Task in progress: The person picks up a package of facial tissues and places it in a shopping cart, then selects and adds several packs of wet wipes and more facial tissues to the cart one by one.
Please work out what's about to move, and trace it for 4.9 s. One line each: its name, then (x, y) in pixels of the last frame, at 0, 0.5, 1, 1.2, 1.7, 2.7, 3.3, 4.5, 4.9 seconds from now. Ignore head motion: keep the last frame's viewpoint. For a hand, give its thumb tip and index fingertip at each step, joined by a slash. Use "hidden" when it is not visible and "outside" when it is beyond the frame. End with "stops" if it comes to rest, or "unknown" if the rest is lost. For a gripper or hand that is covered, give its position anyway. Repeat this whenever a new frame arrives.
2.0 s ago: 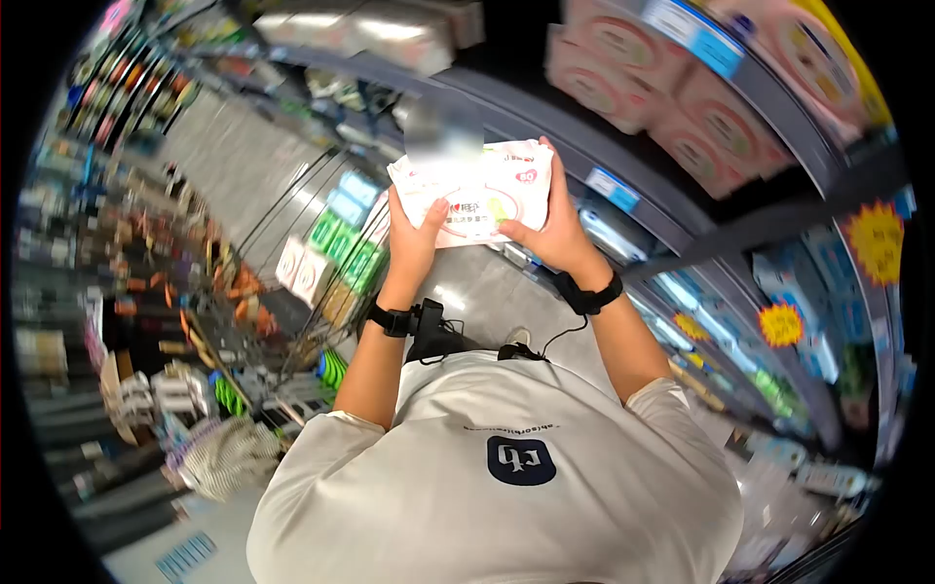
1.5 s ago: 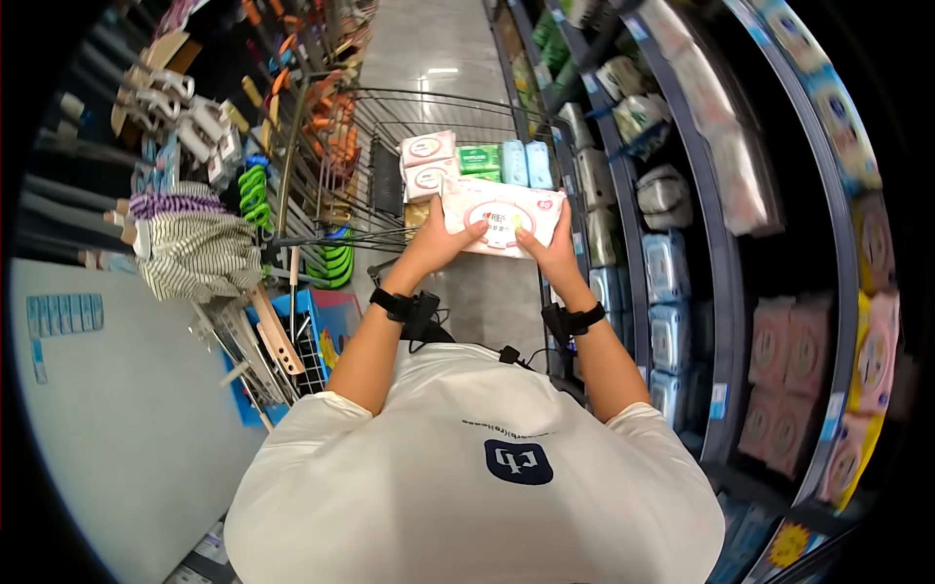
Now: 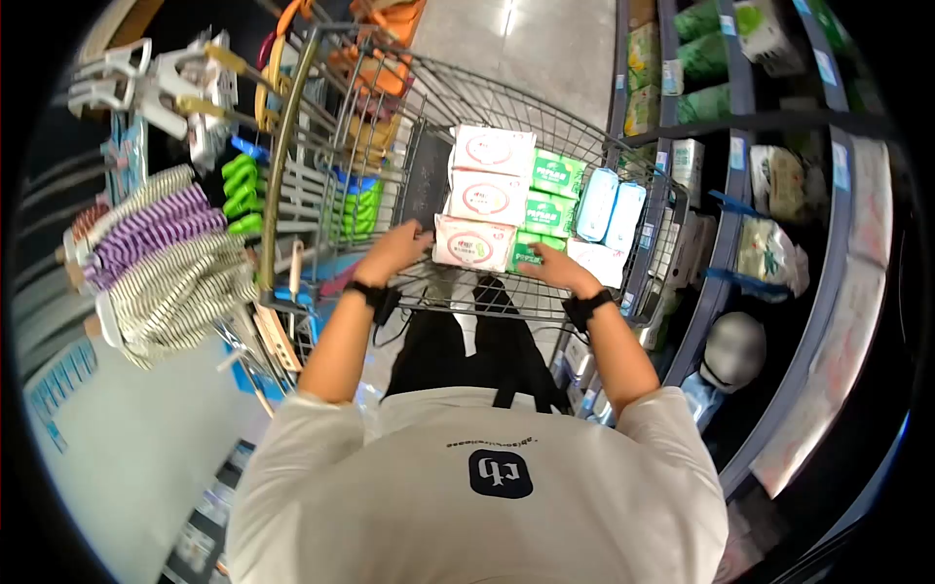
wire shopping cart: (475, 197) (496, 199) (511, 213) (517, 224) (498, 214) (489, 191) (513, 95) (523, 39) (523, 39)
left hand: (430, 233)/(419, 229) (412, 293)/(401, 296) (418, 289)/(407, 280) (430, 300)/(414, 291) (437, 310)/(419, 290) (441, 291)/(419, 279) (478, 181)/(466, 169) (744, 256)/(759, 237) (811, 441)/(836, 446)
right hand: (519, 263)/(531, 244) (560, 367)/(570, 357) (493, 460)/(498, 454) (473, 475)/(473, 472) (485, 468)/(486, 469) (586, 280)/(575, 283) (616, 169)/(616, 181) (729, 492)/(736, 500) (781, 476)/(788, 493)

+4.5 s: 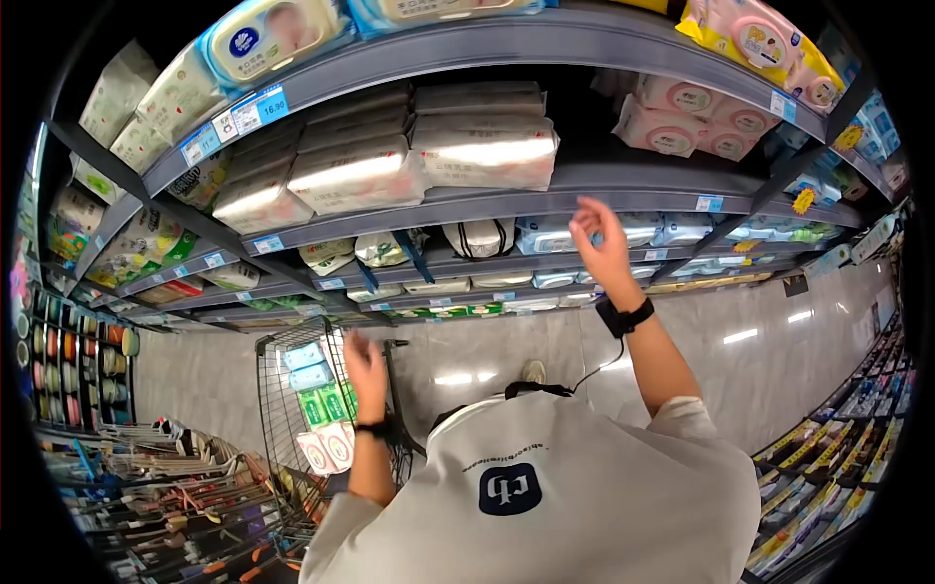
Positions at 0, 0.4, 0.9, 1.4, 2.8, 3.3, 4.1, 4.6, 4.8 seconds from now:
white and pink facial tissue pack: (485, 155) (492, 151) (542, 142) (426, 273) (295, 395) (306, 405) stops
left hand: (374, 340)/(357, 326) (464, 162)/(442, 123) (504, 147)/(445, 105) (375, 300)/(332, 280) (290, 413)/(291, 430) (301, 418)/(295, 425) (334, 441)/(335, 440) (346, 304)/(336, 289) (320, 210)/(295, 197)
right hand: (571, 223)/(580, 199) (522, 166)/(544, 112) (585, 149)/(600, 117) (458, 226)/(450, 206) (271, 392)/(275, 378) (290, 395)/(287, 377) (365, 343)/(365, 334) (437, 222)/(438, 194) (402, 185)/(424, 134)

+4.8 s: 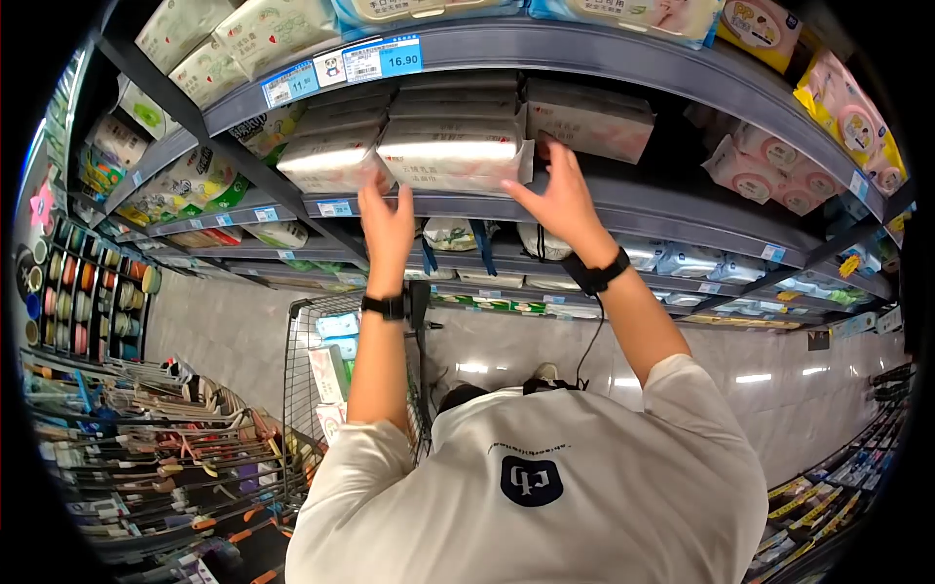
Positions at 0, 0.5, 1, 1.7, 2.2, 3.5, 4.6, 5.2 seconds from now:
wire shopping cart: (339, 394) (339, 394) (339, 394) (339, 394) (339, 394) (326, 467) (285, 415) (279, 395)
white and pink facial tissue pack: (453, 158) (464, 169) (337, 352) (341, 368) (353, 365) (318, 359) stops
left hand: (410, 184)/(383, 165) (406, 203)/(352, 176) (319, 370)/(305, 369) (341, 383)/(343, 396) (339, 409)/(345, 412) (353, 479)/(356, 481) (323, 457)/(331, 462) (327, 445)/(332, 449)
right hand: (513, 178)/(545, 130) (517, 190)/(557, 140) (335, 329)/(340, 302) (324, 357)/(329, 349) (338, 359)/(341, 348) (348, 370)/(353, 370) (433, 314)/(436, 309) (500, 377)/(503, 374)

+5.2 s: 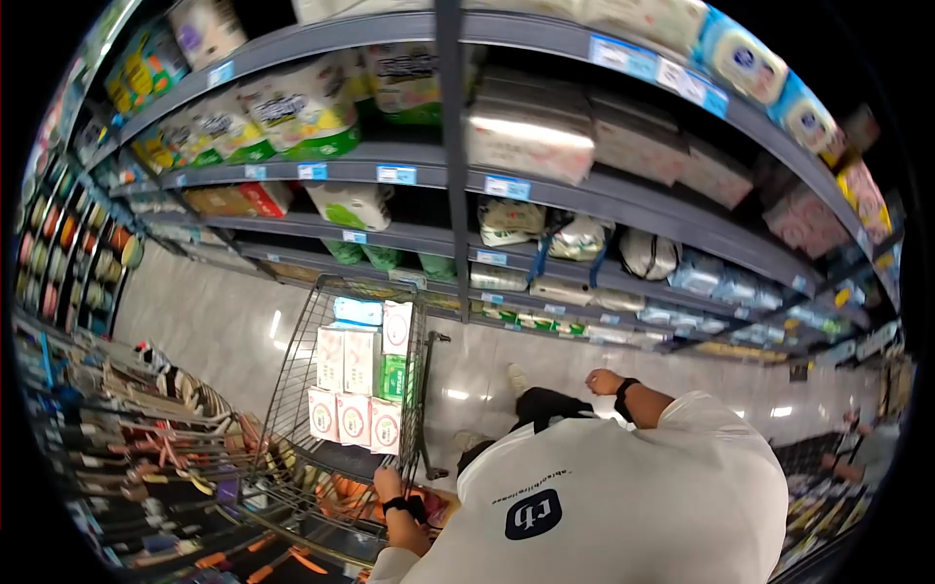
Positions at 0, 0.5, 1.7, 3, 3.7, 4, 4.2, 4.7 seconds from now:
wire shopping cart: (343, 401) (475, 337) (475, 337) (475, 337) (475, 337) (278, 366) (271, 370) (223, 326)
white and pink facial tissue pack: (530, 146) (530, 146) (623, 151) (336, 367) (294, 326) stops
left hand: (389, 463)/(391, 468) (469, 281)/(464, 273) (584, 148)/(546, 119) (351, 377)/(350, 379) (360, 425)/(366, 432) (370, 447)/(377, 453) (363, 444)/(371, 451) (342, 430)/(347, 436)
right hand: (584, 384)/(583, 383) (621, 278)/(618, 270) (660, 168)/(663, 150) (360, 336)/(359, 317) (382, 333)/(380, 326) (386, 329)/(396, 327) (377, 325)/(386, 324) (356, 313)/(358, 310)

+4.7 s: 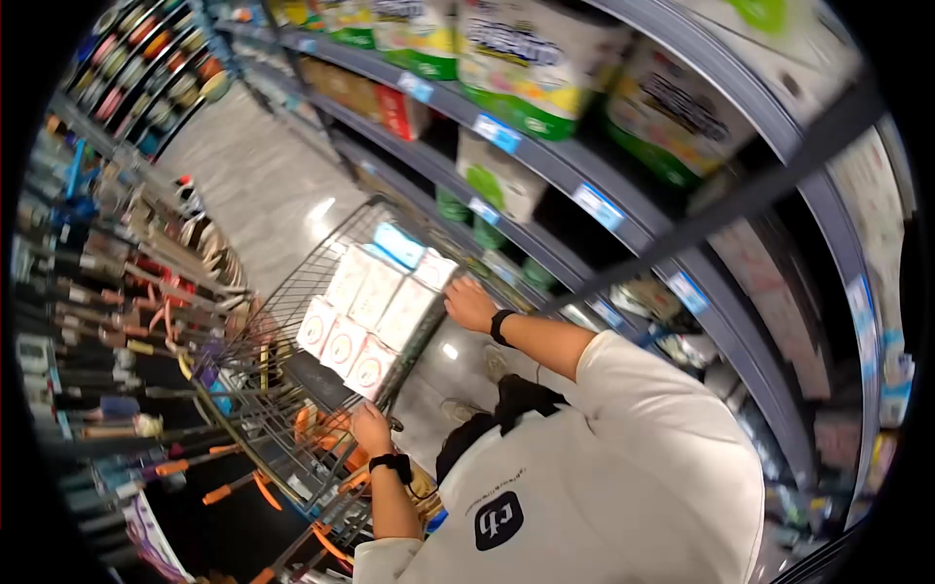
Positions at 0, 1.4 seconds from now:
wire shopping cart: (336, 343) (305, 281)
left hand: (375, 402)/(375, 407) (356, 294)/(354, 295)
right hand: (454, 301)/(456, 298) (565, 325)/(564, 321)

